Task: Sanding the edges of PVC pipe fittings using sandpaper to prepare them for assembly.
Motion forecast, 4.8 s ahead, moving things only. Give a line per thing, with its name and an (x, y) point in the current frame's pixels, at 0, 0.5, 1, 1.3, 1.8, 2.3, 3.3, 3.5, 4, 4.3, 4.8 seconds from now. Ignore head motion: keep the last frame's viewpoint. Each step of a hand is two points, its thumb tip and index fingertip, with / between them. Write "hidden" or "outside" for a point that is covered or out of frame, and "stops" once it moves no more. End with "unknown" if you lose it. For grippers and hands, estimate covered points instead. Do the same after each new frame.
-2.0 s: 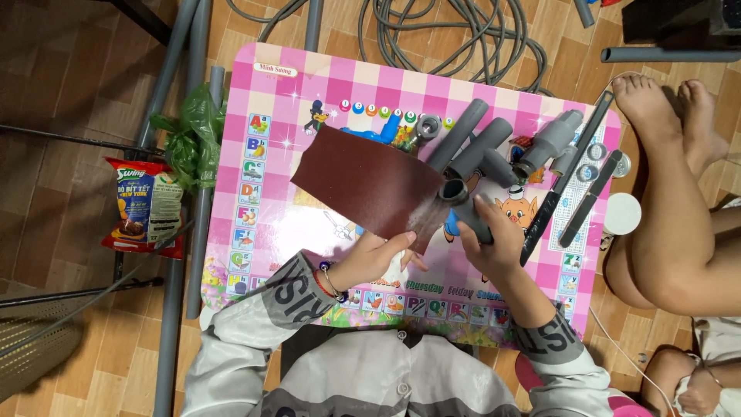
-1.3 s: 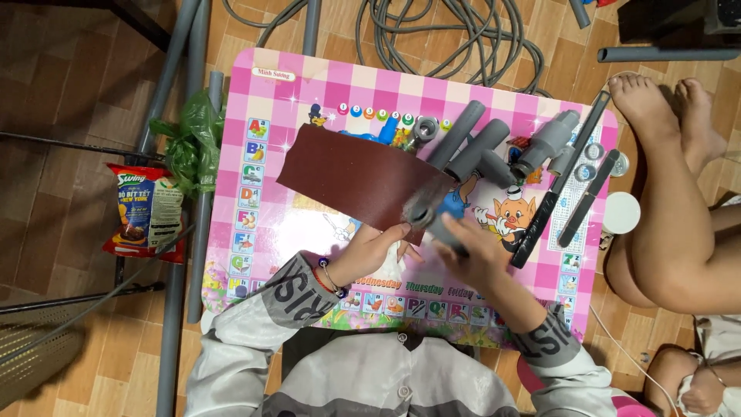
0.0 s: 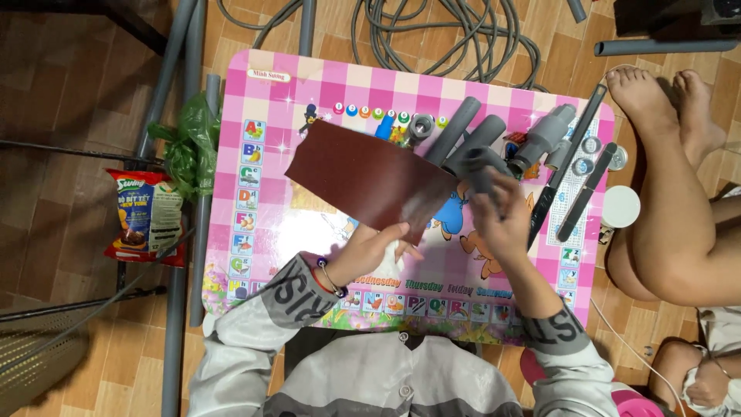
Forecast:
reddish-brown sandpaper sheet: (370, 180) (352, 179) (355, 182) (362, 184) (364, 178) (369, 183) (483, 119) (437, 146) (473, 151) (466, 148) (453, 154)
short gray PVC pipe with collar: (483, 182) (479, 216) (466, 214) (442, 224) (456, 211) (454, 226) (552, 187) (520, 173) (539, 178) (531, 174) (515, 180)
crumpled white tissue: (388, 261) (382, 258) (387, 259) (387, 262) (387, 266) (388, 271) (428, 197) (392, 222) (405, 227) (412, 230) (425, 235)
small gray threaded PVC fitting: (423, 125) (423, 125) (423, 125) (423, 125) (423, 125) (423, 125) (423, 125) (413, 122) (395, 117) (370, 120) (393, 126)
left hand: (400, 222)/(415, 231) (398, 220)/(408, 229) (402, 220)/(406, 247) (412, 234)/(418, 232) (408, 229)/(410, 252) (413, 232)/(413, 256) (442, 211)/(448, 202) (429, 211)/(441, 190) (417, 141)/(422, 110) (383, 138)/(393, 116) (445, 240)/(448, 219)
right hand: (480, 198)/(483, 176) (502, 204)/(454, 201) (483, 222)/(450, 200) (432, 237)/(443, 206) (446, 223)/(462, 191) (444, 236)/(462, 204) (537, 192)/(522, 182) (499, 176)/(502, 175) (502, 174)/(512, 174) (494, 175)/(503, 175) (482, 181)/(492, 178)

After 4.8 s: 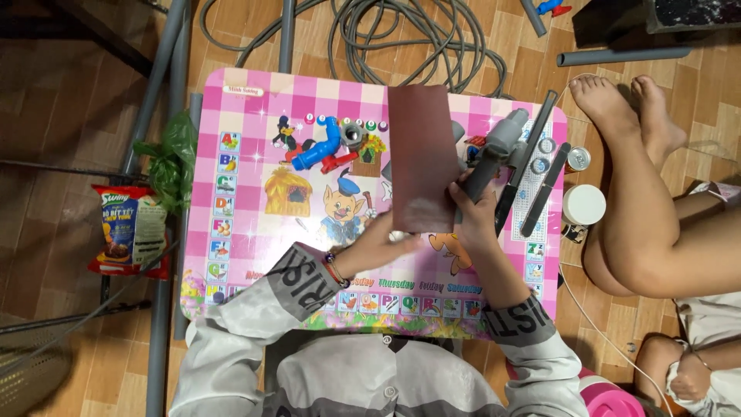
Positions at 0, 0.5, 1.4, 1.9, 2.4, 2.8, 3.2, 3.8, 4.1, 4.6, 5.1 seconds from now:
reddish-brown sandpaper sheet: (423, 159) (421, 151) (419, 144) (415, 144) (410, 148) stops
short gray PVC pipe with collar: (479, 180) (477, 174) (431, 227) stops
left hand: (418, 240)/(421, 221) (417, 217)/(415, 238) (410, 210)/(415, 230) (404, 206)/(412, 228) stops
right hand: (452, 184)/(462, 181) (464, 183)/(466, 179) (496, 175)/(498, 163) (498, 183)/(490, 189) (486, 196)/(476, 199) (495, 186)/(488, 177) (492, 281)/(504, 244) (507, 373)/(528, 392) (522, 377)/(535, 397) (557, 366)/(554, 395) (446, 219)/(459, 230)

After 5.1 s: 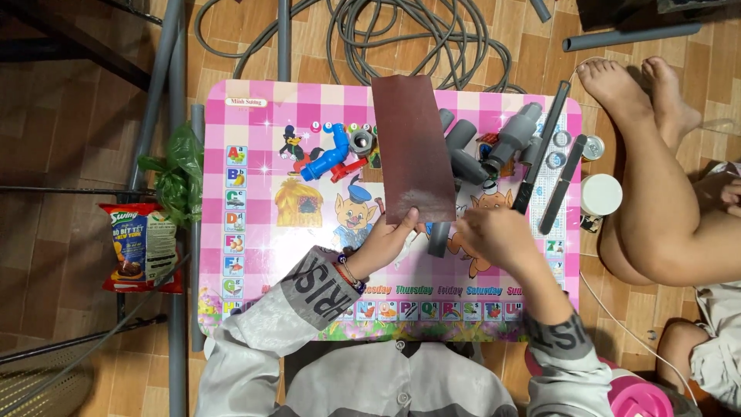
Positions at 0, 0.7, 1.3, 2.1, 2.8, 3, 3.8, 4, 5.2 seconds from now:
short gray PVC pipe with collar: (440, 232) (511, 199) (455, 215) (456, 209) (480, 217) (489, 218) (514, 224) (513, 225) (530, 174)
crumpled white tissue: hidden hidden hidden hidden (412, 256) (418, 254) (392, 250) (420, 266) (475, 199)
left hand: (414, 210)/(425, 230) (422, 222)/(418, 247) (422, 227)/(417, 251) (420, 225)/(425, 241) (426, 219)/(425, 242) (429, 224)/(436, 228) (386, 267)/(404, 252) (424, 269)/(443, 261) (377, 171)/(363, 179)
right hand: (457, 221)/(472, 231) (529, 210)/(497, 216) (473, 218)/(465, 201) (477, 217)/(468, 202) (471, 209)/(470, 199) (479, 212)/(482, 202) (497, 211)/(503, 205) (496, 212)/(502, 204) (485, 189)/(489, 183)

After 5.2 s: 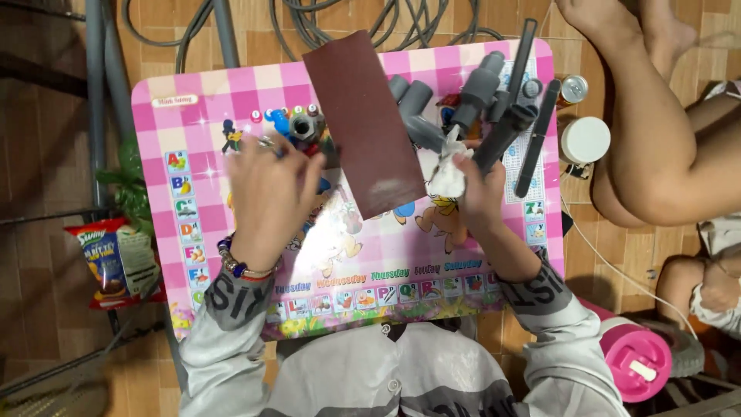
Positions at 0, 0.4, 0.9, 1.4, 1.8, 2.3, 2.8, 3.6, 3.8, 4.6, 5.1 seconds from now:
reddish-brown sandpaper sheet: (365, 125) (366, 112) (335, 94) (187, 73) (112, 100) (197, 158) (232, 169) (293, 170) (288, 161) (282, 186) (302, 179)
short gray PVC pipe with collar: (500, 138) (458, 145) (484, 133) (478, 135) (473, 136) (468, 139) (460, 141) (430, 100) (446, 92) (372, 207) (370, 210)
crumpled white tissue: (449, 169) (427, 186) (434, 170) (431, 171) (428, 172) (425, 175) (420, 177) (425, 137) (426, 126) (436, 127) (436, 127)
left hand: (331, 160)/(319, 170) (353, 188)/(343, 160) (290, 123)/(293, 111) (142, 154)/(143, 152) (78, 149)/(67, 128) (185, 214)/(167, 189) (224, 225)/(207, 205) (266, 195)/(291, 174) (283, 200)/(304, 181) (315, 213)/(329, 218) (324, 214)/(334, 195)
right hand: (457, 157)/(462, 149) (423, 173)/(427, 161) (444, 161)/(444, 149) (445, 168)/(446, 150) (441, 166)/(441, 150) (435, 164)/(436, 155) (425, 169)/(427, 156) (430, 121)/(433, 97) (439, 114)/(445, 91) (374, 217)/(371, 196) (371, 228)/(374, 199)

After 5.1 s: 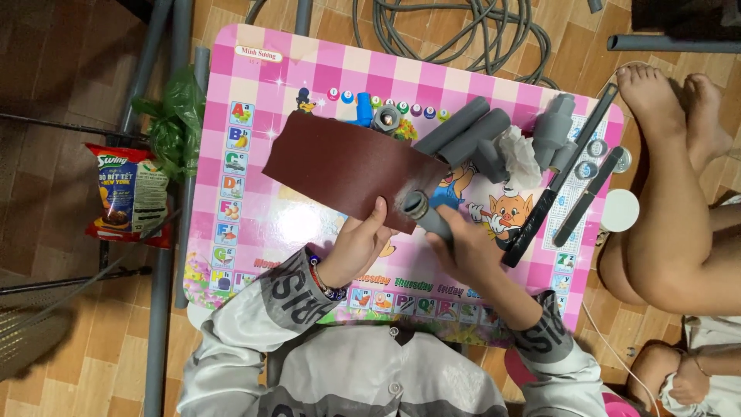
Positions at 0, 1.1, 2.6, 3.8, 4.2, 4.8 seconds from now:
reddish-brown sandpaper sheet: (353, 170) (352, 191) (348, 202) (358, 199) (355, 203) (340, 207)
short gray PVC pipe with collar: (430, 219) (421, 226) (425, 213) (478, 240) (434, 202) (424, 205)
left hand: (373, 210)/(385, 194) (382, 211)/(381, 255) (389, 229)/(404, 235) (383, 234)/(404, 228) (396, 226)/(406, 255) (400, 233)/(411, 239)
right hand: (427, 236)/(433, 209) (428, 235)/(422, 227) (422, 228)/(417, 224) (506, 230)/(457, 252) (434, 227)/(439, 189) (430, 228)/(435, 189)

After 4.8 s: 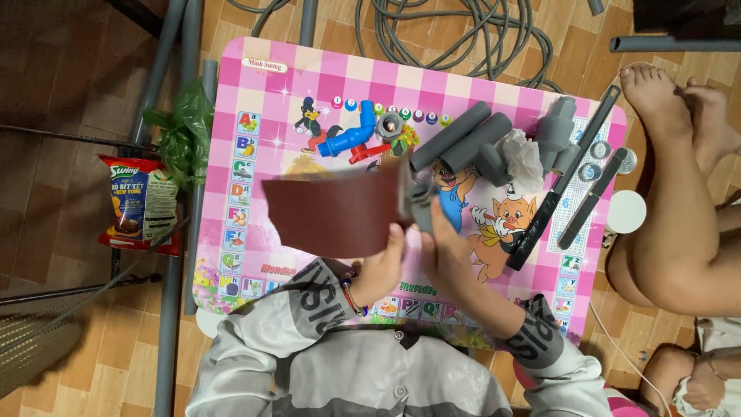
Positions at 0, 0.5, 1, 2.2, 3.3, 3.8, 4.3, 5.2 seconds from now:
reddish-brown sandpaper sheet: (342, 212) (359, 224) (341, 209) (346, 190) (351, 225) (349, 218) (348, 203) (354, 196)
short gray PVC pipe with collar: (424, 210) (427, 201) (411, 215) (433, 214) (427, 192) (424, 195) (462, 218) (445, 200)
left hand: (400, 238)/(411, 243) (405, 235)/(415, 251) (381, 224)/(400, 235) (381, 211)/(392, 223) (404, 236)/(407, 216) (403, 232)/(399, 211) (373, 221)/(391, 221) (377, 217)/(395, 223)
right hand: (430, 232)/(435, 195) (429, 228)/(434, 190) (420, 233)/(424, 198) (425, 230)/(441, 198) (425, 215)/(436, 193) (430, 212)/(436, 194) (487, 208)/(442, 201) (438, 218)/(448, 184)

